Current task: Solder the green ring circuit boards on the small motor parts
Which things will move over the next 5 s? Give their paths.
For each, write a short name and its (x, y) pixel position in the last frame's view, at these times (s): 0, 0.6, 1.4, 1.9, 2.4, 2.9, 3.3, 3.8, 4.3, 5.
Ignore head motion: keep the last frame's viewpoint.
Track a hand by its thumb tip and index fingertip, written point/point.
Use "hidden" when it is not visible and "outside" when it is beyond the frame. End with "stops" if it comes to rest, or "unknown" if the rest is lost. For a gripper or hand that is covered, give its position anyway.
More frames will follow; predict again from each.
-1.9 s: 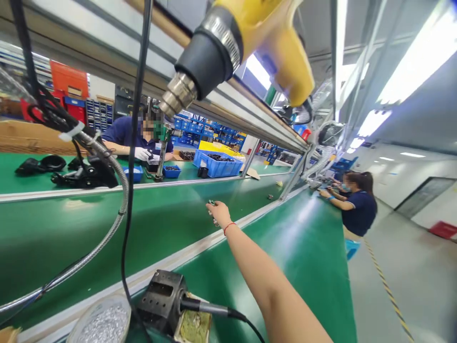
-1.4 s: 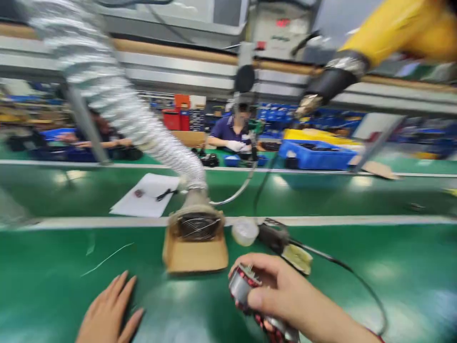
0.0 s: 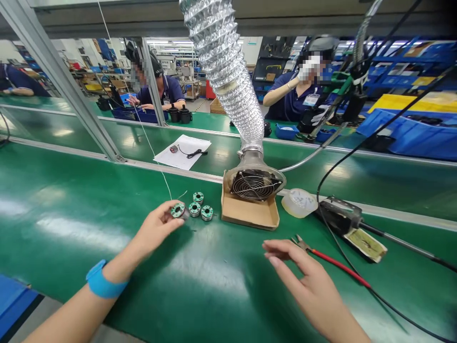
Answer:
small motor part with green ring circuit board: (178, 211) (235, 274) (235, 276) (239, 255) (246, 244) stops
black soldering iron: (396, 240) (396, 240) (396, 240) (396, 240) (396, 240) (406, 245) (428, 291) (278, 267) (310, 281) (316, 289)
thin silver solder wire: (146, 138) (146, 138) (146, 138) (197, 163) (182, 172) (182, 171) (176, 175) (180, 175) (178, 179) (181, 183)
left hand: (186, 221)/(187, 208) (241, 292)/(248, 266) (241, 290)/(244, 268) (227, 250)/(241, 248) (226, 239)/(227, 251) (237, 234)/(237, 241) (229, 241)/(231, 250) (228, 240)/(229, 251) (231, 242)/(234, 250) (232, 243)/(234, 253)
right hand: (270, 255)/(262, 248) (243, 261)/(241, 265) (242, 259)/(243, 265) (241, 258)/(236, 256) (253, 250)/(253, 241) (388, 220)/(379, 218) (396, 263)/(406, 272) (258, 247)/(249, 233) (274, 256)/(271, 241) (280, 266)/(278, 260)

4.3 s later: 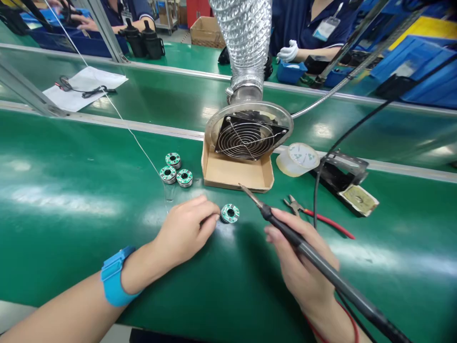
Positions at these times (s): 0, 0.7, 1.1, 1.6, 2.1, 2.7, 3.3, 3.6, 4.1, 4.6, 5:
black soldering iron: (311, 254) (308, 256) (308, 245) (309, 247) (309, 246) (305, 232) (307, 239) (307, 238) (372, 222) (343, 254) (327, 254)
thin silver solder wire: (132, 134) (140, 142) (142, 139) (142, 140) (144, 139) (143, 140) (142, 140) (141, 139) (129, 147) (132, 144) (132, 144)
left hand: (212, 212)/(217, 220) (214, 213)/(217, 223) (217, 214)/(217, 224) (218, 215)/(218, 220) (218, 215)/(216, 222) (218, 214)/(216, 221) (218, 213)/(217, 220) (218, 213)/(217, 219) (214, 209)/(217, 214) (227, 219)/(234, 210) (227, 219)/(237, 210)
right hand: (266, 226)/(265, 210) (273, 237)/(270, 229) (275, 229)/(272, 223) (272, 232)/(271, 224) (273, 231)/(272, 223) (272, 220)/(270, 217) (273, 227)/(270, 220) (275, 227)/(273, 222) (324, 193)/(321, 182) (293, 232)/(289, 232) (273, 231)/(275, 231)

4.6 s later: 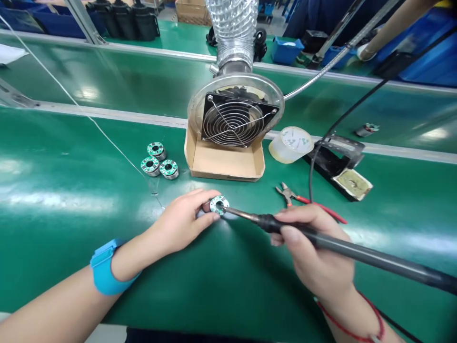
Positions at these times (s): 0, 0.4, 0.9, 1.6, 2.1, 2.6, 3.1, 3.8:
small motor part with green ring circuit board: (218, 206) (219, 207) (219, 208) (220, 208) (220, 205) (220, 210) (221, 215) (219, 218)
black soldering iron: (332, 245) (317, 246) (314, 248) (335, 236) (360, 222) (319, 223) (304, 230) (288, 229)
red-handled cutting pliers: (303, 203) (303, 203) (303, 203) (303, 203) (303, 203) (286, 215) (273, 233) (258, 234)
left hand: (214, 210)/(223, 201) (214, 211)/(226, 200) (216, 213)/(226, 201) (215, 213)/(225, 201) (212, 211)/(219, 187) (222, 221)/(215, 205) (219, 228)/(215, 211) (217, 227)/(217, 213)
right hand: (280, 222)/(277, 221) (261, 222)/(262, 222) (263, 224)/(264, 224) (293, 211)/(293, 206) (324, 210)/(313, 190) (289, 227)/(295, 213) (281, 242)/(275, 221) (277, 239)/(262, 226)

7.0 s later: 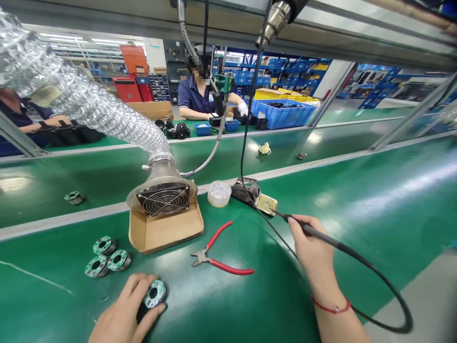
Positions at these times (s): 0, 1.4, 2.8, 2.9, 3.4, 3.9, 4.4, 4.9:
small motor part with green ring circuit board: hidden (163, 290) (173, 283) (174, 287) (176, 280) (172, 303) (164, 322) (164, 300)
black soldering iron: (303, 227) (295, 225) (232, 275) (216, 291) (184, 283) (197, 287) (196, 288) (193, 291)
right hand: (286, 216)/(290, 219) (280, 216)/(283, 214) (212, 262)/(206, 248) (197, 278)/(187, 262) (171, 288)/(164, 265) (176, 285)/(172, 255) (164, 293)/(159, 264) (170, 285)/(166, 257)

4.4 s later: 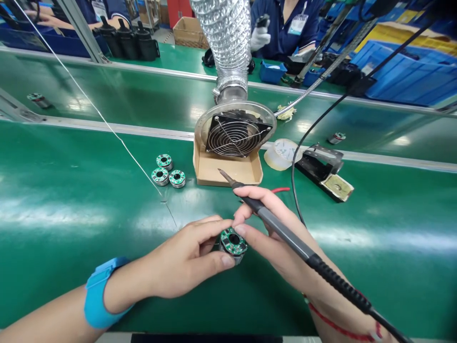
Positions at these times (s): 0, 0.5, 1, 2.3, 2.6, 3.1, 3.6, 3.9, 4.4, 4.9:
small motor part with green ring circuit board: (233, 244) (221, 226) (222, 217) (227, 209) stops
black soldering iron: (286, 233) (279, 234) (249, 233) (301, 255) (301, 255) (297, 257) (296, 258) (295, 261) (299, 255) (302, 228)
thin silver solder wire: (121, 140) (121, 140) (143, 117) (154, 135) (158, 135) (155, 142) (155, 141) (155, 140) (152, 144) (126, 139)
left hand: (238, 255)/(247, 243) (221, 233)/(226, 220) (211, 211)/(217, 209) (210, 209)/(218, 201) (213, 208)/(221, 202) (215, 209)/(224, 203) (214, 209)/(224, 203) (215, 208)/(225, 203) (215, 209)/(225, 201) (223, 218)/(226, 203)
right hand: (238, 222)/(234, 194) (241, 218)/(246, 191) (222, 216)/(225, 194) (266, 234)/(267, 230) (267, 235)/(267, 230) (265, 240)/(266, 232) (264, 242)/(264, 232) (262, 245)/(265, 234) (268, 237)/(269, 229) (273, 213)/(271, 216)

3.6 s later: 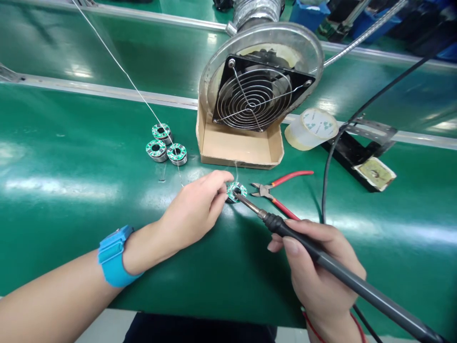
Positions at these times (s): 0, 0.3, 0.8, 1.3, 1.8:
black soldering iron: (325, 260) (323, 264) (330, 257) (343, 224) (343, 230)
thin silver solder wire: (141, 97) (142, 96) (139, 104) (101, 94) (101, 94)
left hand: (220, 192)/(232, 185) (221, 191)/(234, 185) (221, 191)/(233, 183) (229, 202)/(234, 185) (228, 200)/(235, 187)
right hand: (279, 234)/(282, 224) (277, 237)/(282, 225) (286, 230)/(290, 220) (298, 202)/(294, 205) (296, 209)/(291, 211)

